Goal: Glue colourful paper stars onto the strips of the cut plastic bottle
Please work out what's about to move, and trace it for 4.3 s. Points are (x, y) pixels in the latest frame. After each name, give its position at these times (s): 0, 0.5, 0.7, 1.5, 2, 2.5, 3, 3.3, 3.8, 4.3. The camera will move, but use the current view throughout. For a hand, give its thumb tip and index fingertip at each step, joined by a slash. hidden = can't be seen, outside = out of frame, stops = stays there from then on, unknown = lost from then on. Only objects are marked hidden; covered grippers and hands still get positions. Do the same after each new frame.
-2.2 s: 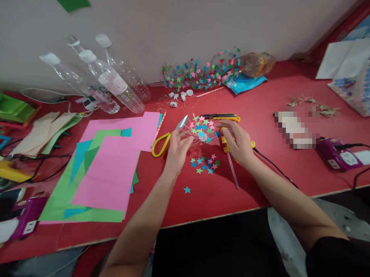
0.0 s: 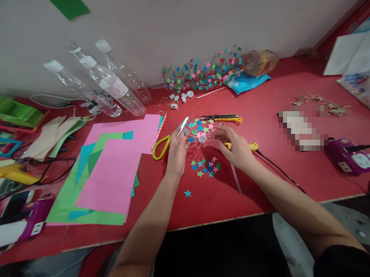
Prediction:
yellow hot glue gun: (230, 145) (230, 145) (230, 145) (230, 145) (230, 145) (230, 145) (230, 145) (231, 144) (242, 125) (222, 157)
light blue paper star: (188, 193) (188, 193) (188, 193) (196, 172) (202, 157) (204, 159) (196, 151) (182, 145) (181, 143) (187, 145)
left hand: (182, 134)/(183, 128) (175, 138)/(171, 138) (176, 137)/(175, 142) (179, 140)/(179, 142) (199, 156)/(199, 161) (202, 158)/(201, 160) (192, 150)/(193, 156) (179, 145)/(181, 148) (179, 144)/(178, 148) (184, 146)/(186, 149)
right hand: (219, 142)/(215, 129) (215, 156)/(211, 157) (199, 179)/(199, 179) (193, 178)/(190, 179) (206, 159)/(198, 153) (207, 159)/(204, 161) (223, 145)/(216, 143) (241, 148)/(238, 142) (245, 135)/(241, 129) (209, 166)/(214, 164)

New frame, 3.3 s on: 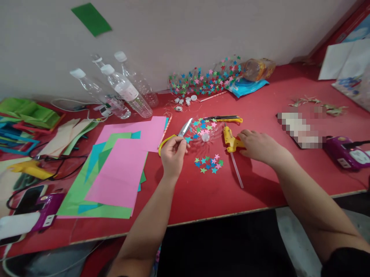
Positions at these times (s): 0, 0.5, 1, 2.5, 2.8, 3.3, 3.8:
yellow hot glue gun: (232, 142) (243, 123) (225, 151) (224, 150) (225, 150) (239, 133) (236, 140)
light blue paper star: (188, 140) (187, 138) (192, 141) (192, 141) (193, 140) (190, 138) (198, 142)
left hand: (185, 140)/(186, 143) (184, 140)/(184, 143) (189, 142)/(191, 145) (189, 143)/(191, 146) (190, 142)/(192, 145) (188, 141)/(190, 145) (194, 144)/(195, 148)
right hand: (242, 145)/(240, 141) (246, 132)/(241, 127) (213, 158)/(217, 158) (212, 156)/(217, 159) (212, 156)/(219, 159) (230, 139)/(232, 133) (247, 144)/(240, 141)

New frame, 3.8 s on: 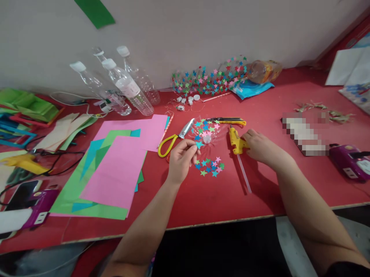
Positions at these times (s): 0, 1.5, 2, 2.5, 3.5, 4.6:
light blue paper star: (199, 145) hidden (209, 147) (210, 145) (207, 139) hidden
left hand: (195, 146)/(196, 150) (214, 156)/(209, 141) (211, 156)/(211, 147) (210, 151)/(212, 148) (206, 139)/(203, 143) (204, 135)/(201, 137)
right hand: (249, 148)/(242, 144) (216, 142)/(215, 143) (215, 147)/(213, 147) (215, 146)/(213, 145) (218, 144)/(213, 142) (226, 137)/(223, 136)

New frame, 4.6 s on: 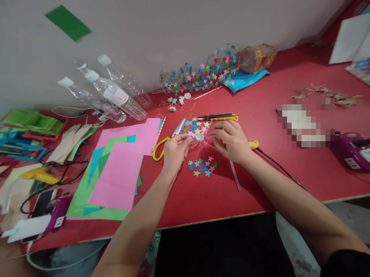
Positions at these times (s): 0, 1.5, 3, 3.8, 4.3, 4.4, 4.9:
left hand: (192, 137)/(190, 139) (189, 139)/(190, 140) (181, 134)/(181, 137) (177, 142)/(176, 150) (170, 140)/(172, 150) (166, 139)/(169, 150) (168, 139)/(165, 141)
right hand: (214, 137)/(210, 136) (207, 142)/(205, 143) (209, 143)/(205, 142) (210, 161)/(213, 163) (207, 167)/(208, 166) (207, 167)/(206, 165) (201, 169)/(205, 170)

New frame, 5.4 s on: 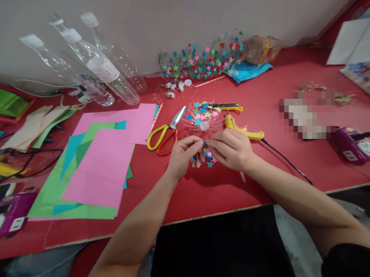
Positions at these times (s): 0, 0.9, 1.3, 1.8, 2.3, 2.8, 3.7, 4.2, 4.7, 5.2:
yellow hot glue gun: (235, 130) (233, 133) (239, 123) (222, 143) (222, 144) (222, 143) (222, 142) (243, 114) (235, 130) (235, 130)
dark blue paper star: (205, 143) (191, 136) (187, 133) (185, 130) (185, 130) (185, 130) (186, 131) (185, 131) (197, 136) (204, 142)
left hand: (202, 141)/(204, 148) (189, 136)/(188, 141) (186, 134)/(184, 139) (183, 133)/(183, 136) (184, 134)/(184, 136) (184, 134)/(185, 136) (183, 136)/(188, 135) (182, 134)/(184, 136) (196, 138)/(195, 142) (204, 142)/(202, 149)
right hand: (212, 146)/(206, 145) (244, 134)/(240, 131) (227, 129)/(229, 124) (210, 150)/(223, 151) (210, 148)/(225, 151) (210, 149)/(225, 150) (210, 149)/(224, 150) (245, 122)/(245, 117) (226, 133)/(223, 132) (209, 143)/(209, 146)

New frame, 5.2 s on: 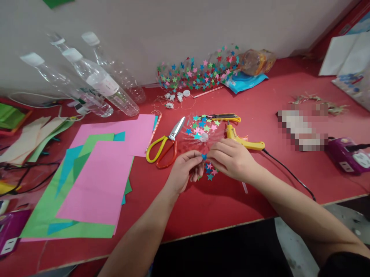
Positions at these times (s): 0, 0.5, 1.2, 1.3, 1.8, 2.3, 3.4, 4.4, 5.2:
dark blue paper star: (204, 156) (206, 150) (209, 142) (209, 143) (209, 144) (207, 146) hidden hidden hidden
left hand: (204, 157)/(202, 163) (209, 154)/(207, 139) (211, 153)/(207, 141) (211, 152)/(208, 141) (208, 153)/(209, 144) (208, 149)/(209, 147) (205, 138)/(203, 138) (197, 140)/(196, 141) (195, 140)/(197, 139)
right hand: (209, 158)/(209, 161) (220, 138)/(219, 140) (214, 142)/(213, 142) (213, 142)/(213, 143) (212, 144)/(212, 144) (211, 143)/(212, 145) (230, 129)/(228, 133) (225, 137)/(223, 139) (213, 147)/(211, 146)

